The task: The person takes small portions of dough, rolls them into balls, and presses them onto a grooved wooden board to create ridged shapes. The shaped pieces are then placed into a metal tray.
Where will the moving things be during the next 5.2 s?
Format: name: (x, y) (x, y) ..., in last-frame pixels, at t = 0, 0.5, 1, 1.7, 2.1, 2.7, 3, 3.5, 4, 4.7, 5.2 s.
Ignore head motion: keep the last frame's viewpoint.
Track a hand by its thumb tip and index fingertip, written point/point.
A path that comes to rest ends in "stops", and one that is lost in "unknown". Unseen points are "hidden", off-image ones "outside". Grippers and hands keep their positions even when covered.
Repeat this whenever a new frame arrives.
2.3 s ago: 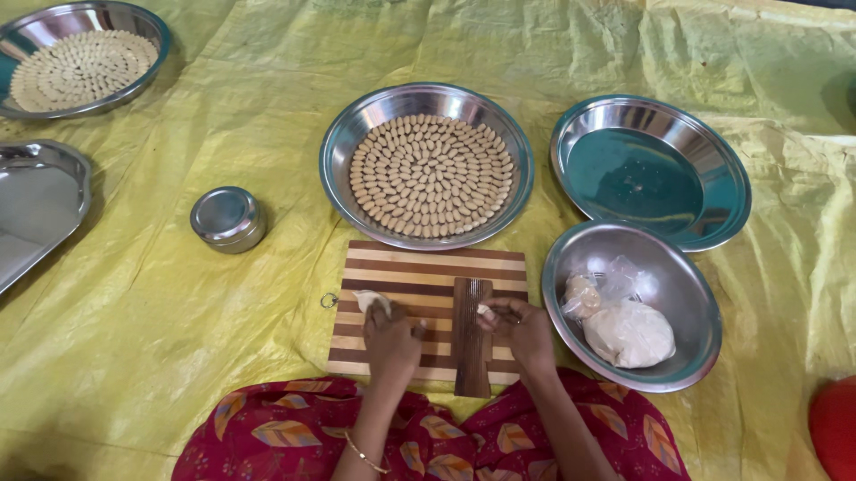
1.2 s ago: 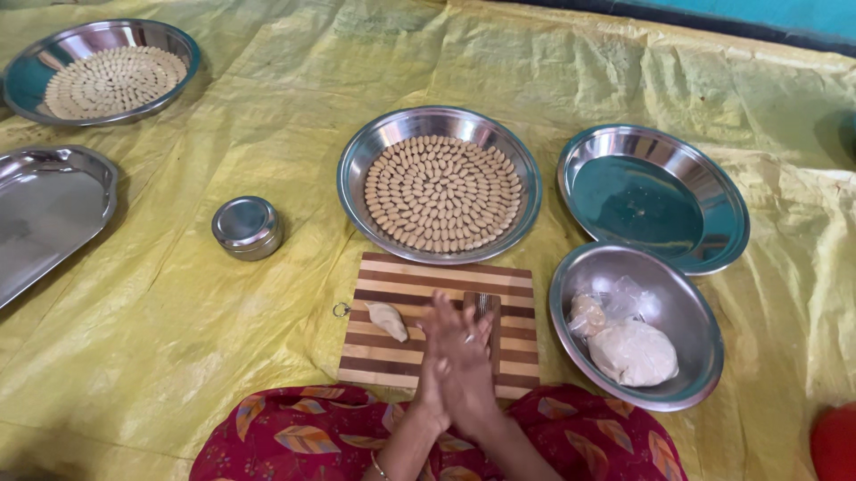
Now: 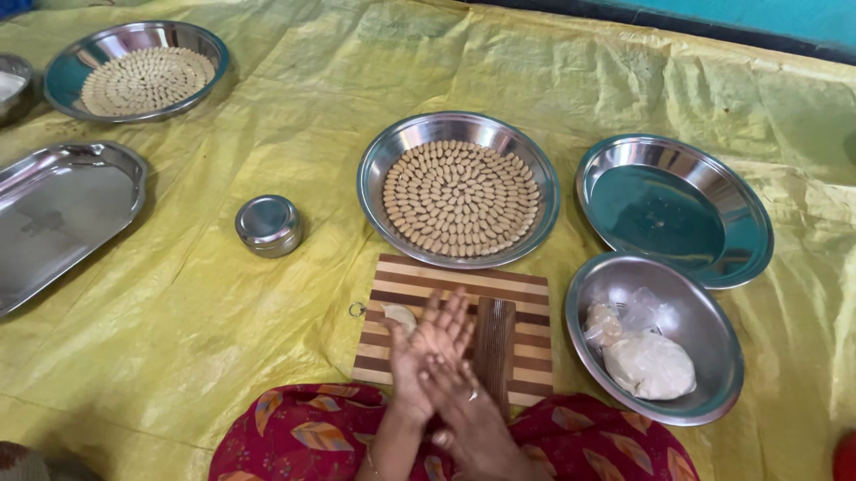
small dough ball: hidden hidden hidden hidden hidden hidden hidden (513, 324) (517, 330) (485, 349) (485, 345)
left hand: (392, 316)/(451, 292) (402, 314)/(461, 293) (400, 312)/(465, 285) (400, 313)/(463, 287) (385, 307)/(453, 280) (388, 307)/(453, 284) (388, 308)/(454, 286) (504, 384)/(480, 344) (497, 409)/(513, 368) (481, 344)/(487, 345) (481, 342)/(482, 339)
right hand: (432, 421)/(422, 359) (457, 391)/(449, 336) (444, 407)/(425, 350) (444, 397)/(428, 345) (439, 406)/(422, 352) (450, 389)/(434, 340) (455, 372)/(445, 353) (521, 334)/(515, 316) (516, 335)/(515, 321) (495, 351)/(488, 337) (496, 341)/(493, 340)

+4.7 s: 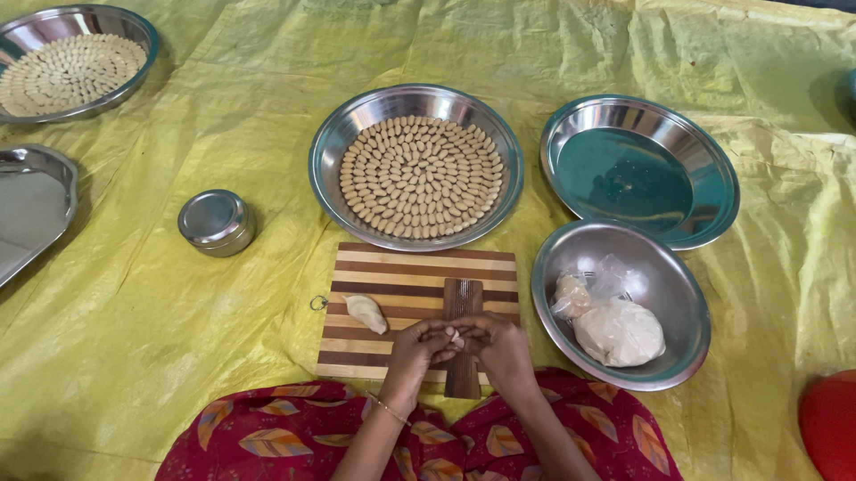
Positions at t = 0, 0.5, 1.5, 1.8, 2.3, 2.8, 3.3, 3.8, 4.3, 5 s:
small dough ball: (455, 337) (454, 333) (359, 285) (361, 285) (372, 288) (402, 300) (482, 294) (508, 305) (501, 309) (475, 311)
elongated lump of dough: (366, 313) (366, 313) (375, 322) (375, 327) (371, 323) (368, 319) stops
left hand: (450, 332)/(457, 332) (449, 330)/(450, 326) (344, 288)/(353, 283) (346, 289)/(355, 284) (362, 293)/(368, 284) (395, 306)/(393, 293) (448, 352)/(445, 336) (474, 386)/(487, 350) (470, 394)/(481, 364) (473, 371)/(477, 335)
right hand: (465, 338)/(456, 324) (465, 327)/(462, 327) (396, 327)/(394, 316) (393, 338)/(381, 326) (406, 323)/(389, 311) (411, 318)/(405, 289) (488, 299)/(481, 287) (504, 304)/(501, 302) (498, 303)/(498, 298) (474, 313)/(473, 304)

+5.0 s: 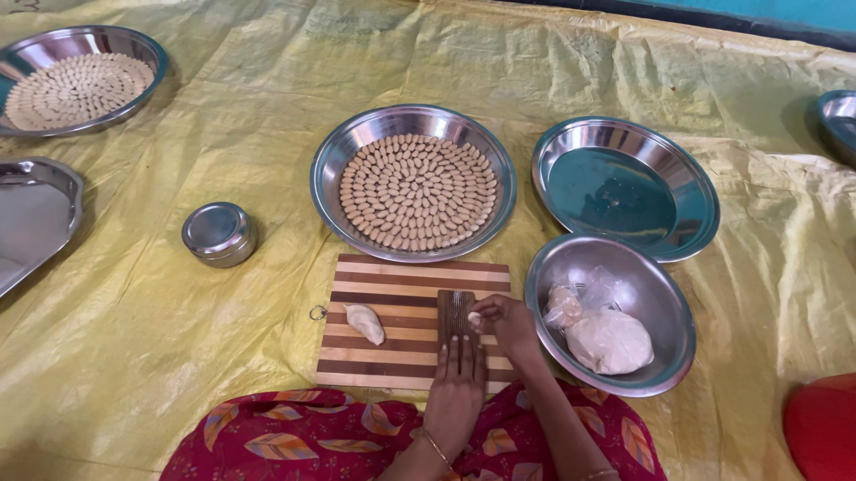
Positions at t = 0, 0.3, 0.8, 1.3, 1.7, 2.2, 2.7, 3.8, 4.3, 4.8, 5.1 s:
small dough ball: (473, 318) (462, 322) (460, 309) (457, 299) (458, 290) (470, 262) (435, 245) hidden (439, 251) hidden hidden
left hand: (472, 376)/(476, 341) (471, 377)/(476, 344) (473, 371)/(475, 342) (474, 370)/(473, 340) (474, 375)/(472, 346) (471, 389)/(466, 354) (433, 311)/(432, 297) (418, 302)/(423, 290) (387, 286)/(391, 275) (361, 276)/(362, 265) (373, 327)/(377, 323)
right hand: (472, 320)/(472, 312) (458, 327)/(462, 317) (469, 304)/(469, 294) (458, 295)/(469, 290) (464, 290)/(466, 286) (480, 257)/(475, 256) (438, 235)/(430, 238) (435, 236)/(433, 240) (446, 241)/(435, 245) (380, 346)/(391, 329) (399, 348)/(390, 331)

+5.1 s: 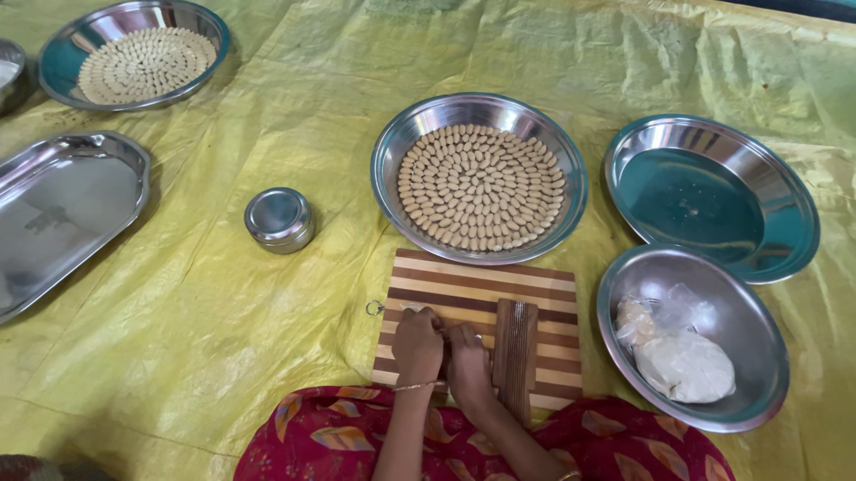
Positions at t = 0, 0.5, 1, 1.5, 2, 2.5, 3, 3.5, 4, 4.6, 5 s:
small dough ball: hidden hidden hidden hidden (479, 355) (558, 359) (560, 340) (566, 334) (565, 339) stops
elongated lump of dough: (417, 313) (436, 334) stops
left hand: (432, 329)/(437, 326) (439, 343)/(437, 334) (446, 352)/(441, 331) (443, 351)/(439, 332) (442, 348)/(442, 331) (430, 333)/(436, 320) stops
right hand: (457, 353)/(449, 335) (458, 368)/(454, 356) (457, 365)/(466, 353) (455, 360)/(459, 353) (480, 365)/(481, 351) (554, 358)/(564, 356) (562, 343)/(561, 337) (568, 332)/(555, 319) (560, 336)/(558, 329) (557, 336)/(552, 333) (555, 340)/(553, 335)

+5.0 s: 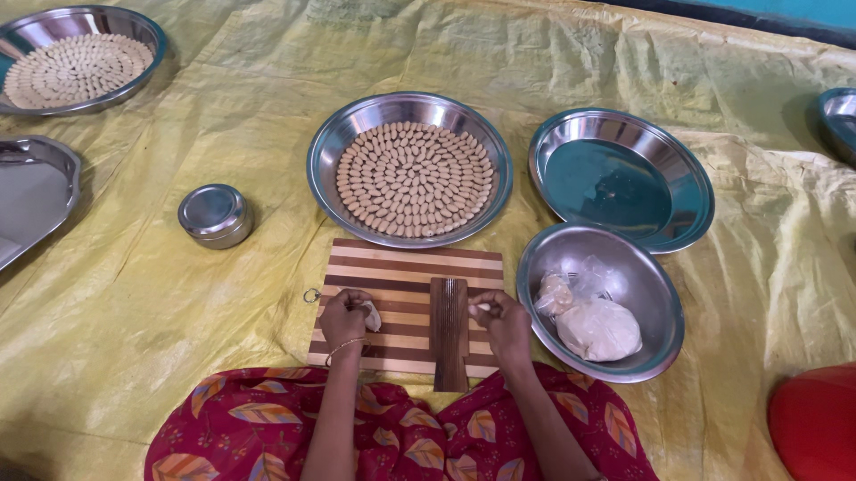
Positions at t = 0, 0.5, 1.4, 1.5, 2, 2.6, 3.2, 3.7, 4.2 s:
small dough ball: (481, 307) (479, 311) (476, 313) (479, 311) (467, 313) (472, 308) (471, 313) (460, 320) (468, 317)
right hand: (478, 310)/(476, 306) (475, 308)/(466, 306) (467, 315)/(470, 311) (474, 309)/(464, 307) (469, 313)/(465, 313) (475, 308)/(462, 311) (471, 312)/(463, 307) (464, 317)/(467, 321) (469, 315)/(461, 319)

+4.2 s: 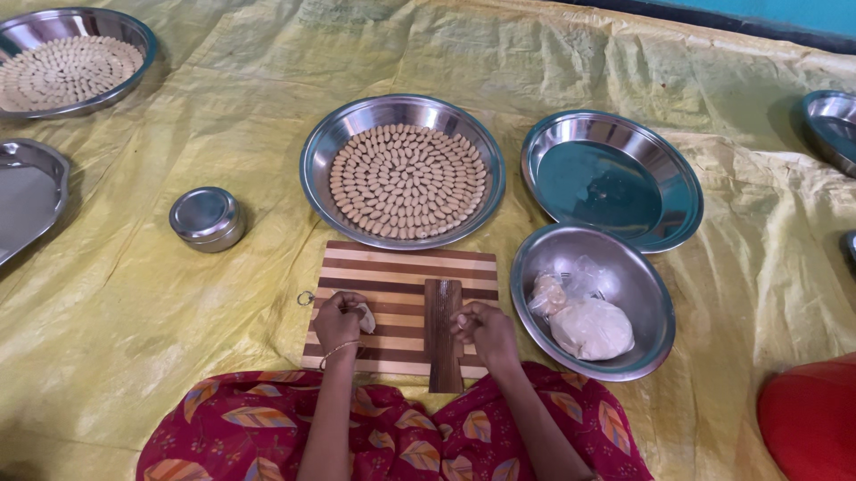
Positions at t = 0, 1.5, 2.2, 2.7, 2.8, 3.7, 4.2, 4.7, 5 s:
small dough ball: (461, 319) (455, 321) (456, 324) (474, 312) (470, 309) (447, 306) (446, 308) (446, 293) (444, 286)
left hand: (359, 311)/(361, 300) (360, 310)/(361, 300) (362, 308)/(361, 298) (448, 406)/(471, 341) (446, 397)/(467, 346) (458, 358)/(457, 334) stops
right hand: (462, 317)/(454, 321) (459, 324)/(459, 329) (458, 323)/(462, 326) (470, 306)/(465, 305) (469, 310)/(469, 307) (445, 310)/(448, 304) (451, 315)/(459, 294) (457, 283)/(459, 272) (446, 273)/(458, 271)

